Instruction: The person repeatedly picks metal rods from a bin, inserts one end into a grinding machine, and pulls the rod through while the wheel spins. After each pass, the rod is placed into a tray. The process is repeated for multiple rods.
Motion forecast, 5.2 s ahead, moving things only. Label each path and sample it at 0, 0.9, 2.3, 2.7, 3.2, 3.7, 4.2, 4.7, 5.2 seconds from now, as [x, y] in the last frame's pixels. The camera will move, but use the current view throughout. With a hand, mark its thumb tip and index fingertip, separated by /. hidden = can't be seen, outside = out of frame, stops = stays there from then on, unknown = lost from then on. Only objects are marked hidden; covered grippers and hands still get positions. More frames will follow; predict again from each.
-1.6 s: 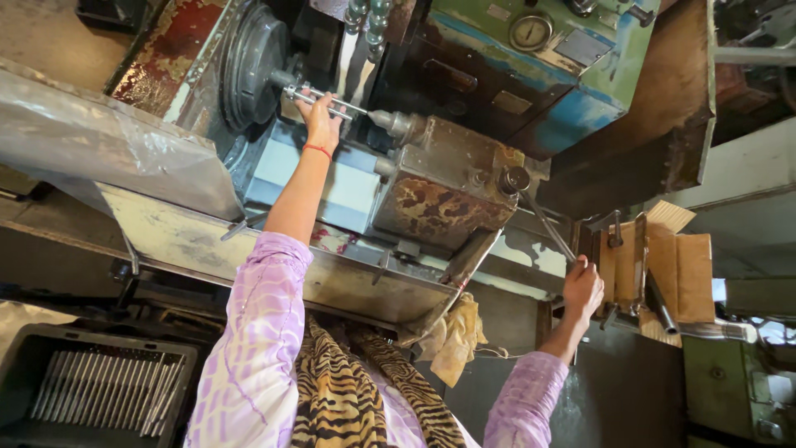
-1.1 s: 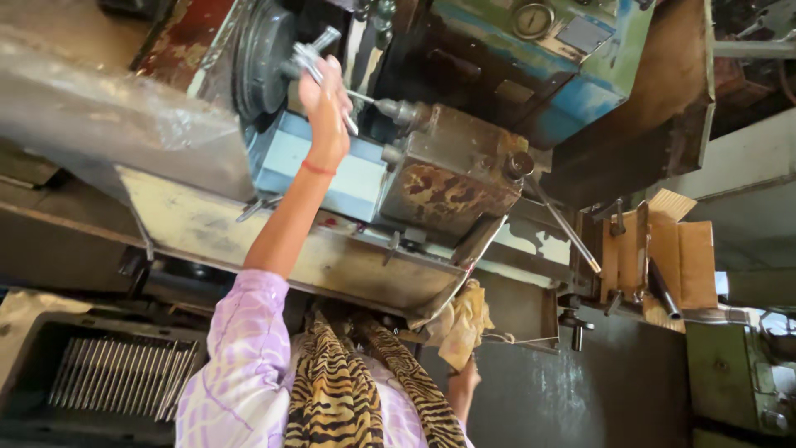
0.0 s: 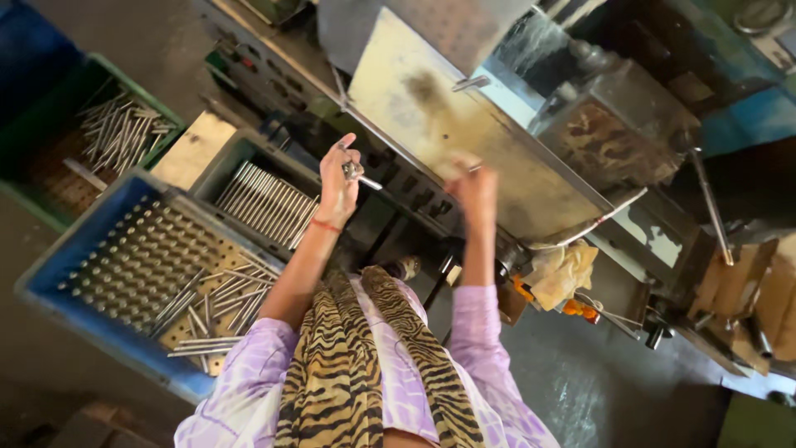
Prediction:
steel rod: [350, 174] [319, 199] [364, 177] [350, 176] [301, 199] [326, 212] [324, 223] [324, 223] hidden
steel rod: hidden hidden hidden hidden hidden hidden hidden [261, 263] [355, 248]
ring-shaped metal drive clamp: [354, 172] [337, 207] [370, 174] [355, 179] [307, 197] [356, 169] [417, 227] [396, 230] [371, 213]
small metal wrench: [470, 169] [378, 205] [573, 150] [557, 161] stops
left hand: [347, 149]/[353, 138] [318, 182]/[321, 177] [380, 180]/[363, 170] [374, 168]/[358, 190] [324, 181]/[313, 205] [332, 207]/[324, 210] [259, 254]/[254, 246] [275, 263]/[262, 268] [374, 224]/[375, 207]
right hand: [460, 162]/[454, 159] [375, 196]/[381, 202] [563, 140]/[572, 145] [395, 188]/[384, 201] [351, 191]/[337, 189] [385, 189]/[384, 181] [437, 240]/[436, 235] [413, 242]/[414, 235] [393, 230]/[393, 220]

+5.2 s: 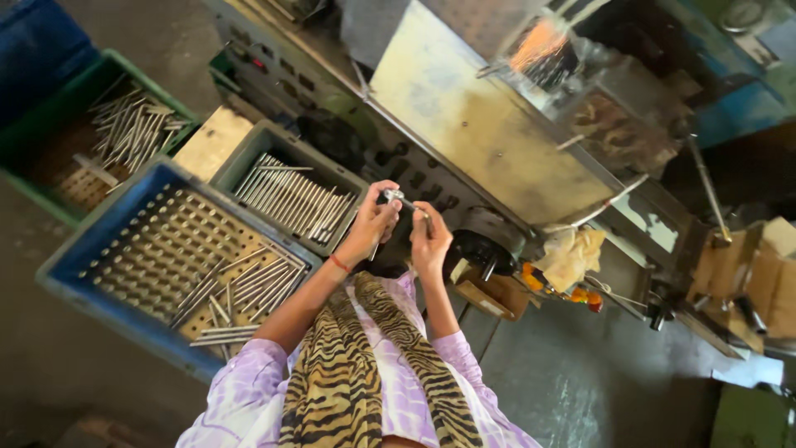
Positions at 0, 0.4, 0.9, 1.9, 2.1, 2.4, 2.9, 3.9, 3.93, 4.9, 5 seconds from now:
steel rod: hidden hidden hidden hidden hidden hidden hidden [525, 30] [525, 30] [543, 44] [536, 45]
steel rod: [379, 230] [399, 225] [411, 195] [404, 238] [422, 244] [451, 206] [510, 146] [515, 65] [516, 64] [537, 45] [531, 47]
ring-shaped metal drive clamp: [396, 197] [406, 224] [417, 196] [439, 211] [452, 219] [470, 197] [547, 115] [516, 38] [517, 38] [528, 16] [523, 18]
ring-shaped metal drive clamp: hidden hidden hidden hidden hidden hidden hidden [506, 12] [506, 12] [535, 18] [528, 22]
long steel lever handle: [710, 190] [710, 190] [710, 190] [710, 190] [710, 190] [710, 190] [710, 190] [677, 202] [676, 203] [685, 196] [686, 197]
left hand: [398, 207]/[398, 192] [408, 237]/[408, 215] [435, 208]/[428, 199] [445, 219]/[440, 216] [465, 227]/[459, 221] [486, 206]/[477, 203] [558, 112]/[540, 116] [529, 26]/[526, 26] [529, 26]/[525, 24] [552, 31]/[538, 13] [545, 36]/[530, 23]
right hand: [417, 211]/[417, 203] [433, 215]/[423, 236] [438, 217]/[445, 215] [449, 261]/[452, 264] [469, 267]/[481, 270] [488, 240]/[494, 252] [621, 179]/[620, 180] [714, 229]/[698, 243] [713, 230]/[697, 244] [717, 231]/[699, 247] [719, 231]/[701, 250]

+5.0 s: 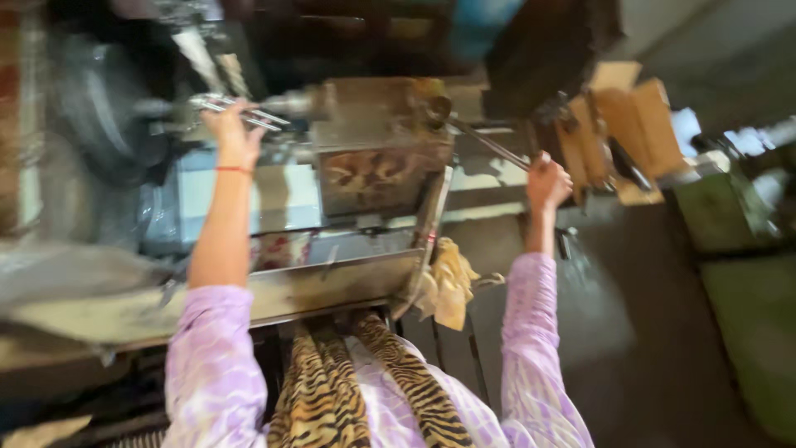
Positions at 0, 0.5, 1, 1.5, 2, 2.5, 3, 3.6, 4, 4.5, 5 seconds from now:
steel rod: [246, 109] [235, 112] [224, 110] [221, 105] [218, 105] [219, 89] [220, 263] [198, 364] [163, 420] [186, 441] outside
steel rod: [241, 117] [234, 120] [225, 103] [224, 98] [221, 100] [226, 104] [226, 104] hidden hidden hidden hidden
ring-shaped metal drive clamp: [203, 103] [199, 108] [188, 104] [187, 101] [184, 102] [171, 115] [152, 134] hidden hidden hidden hidden
ring-shaped metal drive clamp: [214, 98] [208, 100] [184, 112] [182, 108] [178, 109] [157, 81] [220, 258] [168, 368] [155, 417] [158, 447] [175, 447]
small metal wrench: [330, 261] [330, 261] [330, 261] [330, 261] [330, 261] [330, 261] [330, 261] [282, 271] outside outside outside
left hand: [243, 97]/[219, 93] [234, 91]/[208, 90] [217, 82]/[181, 85] [207, 74]/[179, 82] [203, 73]/[175, 81] [177, 61]/[172, 69] [244, 252]/[246, 259] [136, 367]/[139, 346] [155, 413]/[151, 401] [116, 433]/[114, 435] [125, 442]/outside
right hand: [545, 146]/[544, 167] [545, 138]/[544, 157] [541, 142]/[541, 157] [540, 152]/[544, 166] [534, 169]/[542, 178] [493, 271]/[484, 278] [482, 269]/[481, 278] [292, 248]/[295, 245] [185, 413]/[207, 411] [199, 430]/[209, 429] [225, 420]/[232, 414]

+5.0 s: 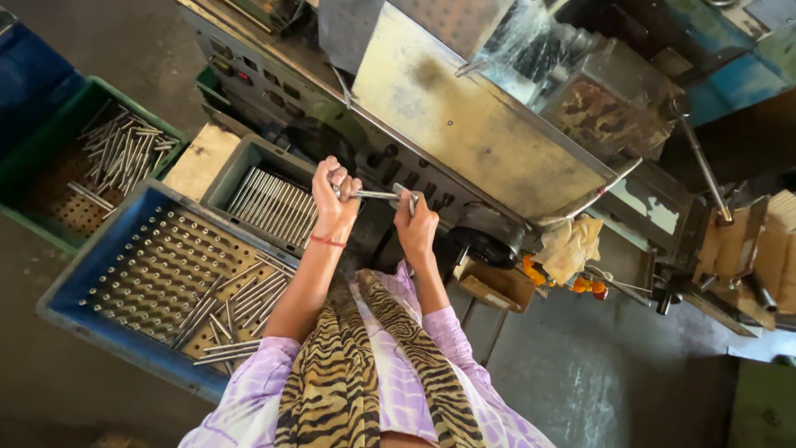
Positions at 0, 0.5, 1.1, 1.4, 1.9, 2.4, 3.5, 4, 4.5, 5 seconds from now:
steel rod: [338, 190] [361, 197] [364, 196] [369, 194] [395, 197] [426, 197] [435, 184] [411, 176] [457, 241] [525, 325]
ring-shaped metal drive clamp: [351, 193] [376, 198] [377, 199] [383, 199] [399, 187] [430, 177] [432, 152] [420, 173] [475, 199] [565, 274]
small metal wrench: [408, 199] [410, 202] [414, 206] [418, 205] [439, 205] [465, 198] [617, 161] [592, 160] stops
left hand: [333, 162]/[328, 174] [364, 164]/[356, 172] [374, 172]/[372, 169] [379, 172]/[377, 170] [405, 180]/[397, 178] [449, 181]/[440, 181] [438, 138]/[438, 140] [424, 182]/[417, 180] [464, 232]/[478, 212] [536, 324]/[567, 291]
right hand: [402, 195]/[403, 198] [397, 197]/[400, 202] [404, 197]/[403, 212] [409, 195]/[407, 210] [423, 195]/[416, 211] [448, 195]/[435, 208] [603, 157]/[603, 170] [567, 160]/[575, 169] [467, 274]/[453, 276] [524, 317]/[512, 304]

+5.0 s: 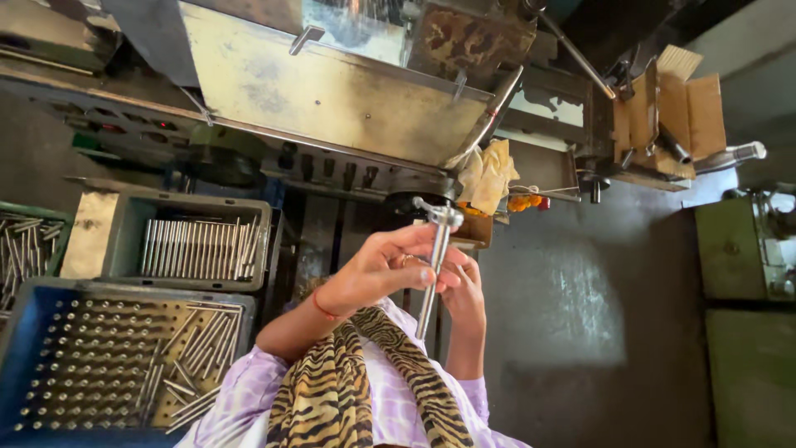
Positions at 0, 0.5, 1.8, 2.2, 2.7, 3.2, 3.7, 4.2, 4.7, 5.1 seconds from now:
steel rod: [433, 274] [476, 296] [309, 217] [258, 219] [225, 241] [252, 249] [251, 241] [251, 241] hidden hidden
steel rod: hidden hidden hidden hidden hidden hidden hidden [195, 301] [334, 217] [391, 224]
ring-shaped metal drive clamp: [443, 214] [493, 240] [313, 215] [261, 218] [197, 224] [279, 154] [355, 215] [359, 223] [352, 207] [399, 216]
left hand: [430, 272]/[453, 228] [477, 293]/[502, 258] [329, 206]/[317, 229] [276, 205]/[265, 229] [207, 202]/[216, 220] [246, 240]/[248, 236] [187, 289]/[193, 292] [208, 288]/[200, 292] [341, 223]/[333, 204] [405, 222]/[396, 203]
right hand: [456, 259]/[442, 251] [487, 270]/[479, 258] [357, 208]/[349, 222] [303, 199]/[299, 216] [223, 209]/[223, 204] [314, 166]/[314, 160] [378, 222]/[377, 219] [379, 230]/[378, 225] [383, 214]/[377, 206] [434, 224]/[423, 220]

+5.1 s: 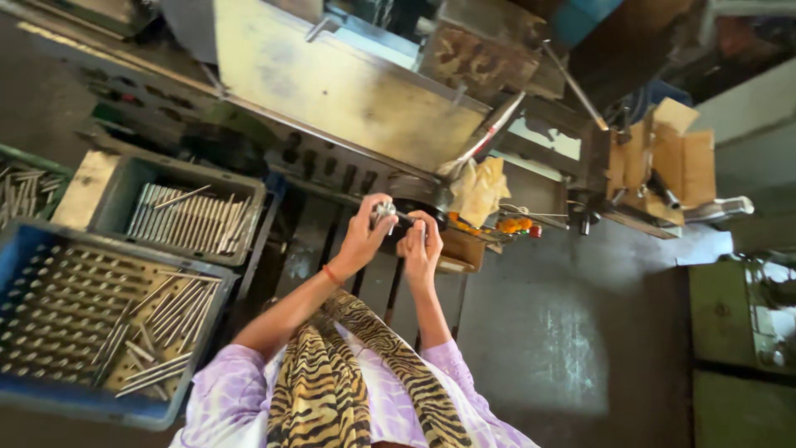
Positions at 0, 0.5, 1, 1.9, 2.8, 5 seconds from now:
steel rod: hidden hidden outside outside outside [369, 51]
steel rod: [378, 217] [380, 233] [387, 184] [369, 119] [402, 26] outside
ring-shaped metal drive clamp: hidden hidden hidden outside outside [379, 12]
ring-shaped metal drive clamp: [387, 210] [409, 205] [401, 177] [376, 114] outside outside
long steel lever handle: [576, 87] [576, 87] [576, 87] [576, 87] [562, 77] [573, 58]
left hand: [392, 216]/[386, 196] [412, 204]/[409, 203] [408, 190]/[404, 179] [385, 136]/[387, 126] outside [394, 36]/[387, 47]
right hand: [420, 223]/[410, 218] [432, 223]/[432, 226] [418, 200]/[424, 202] [398, 166]/[404, 174] [584, 84]/[588, 95] [485, 220]/[478, 222]

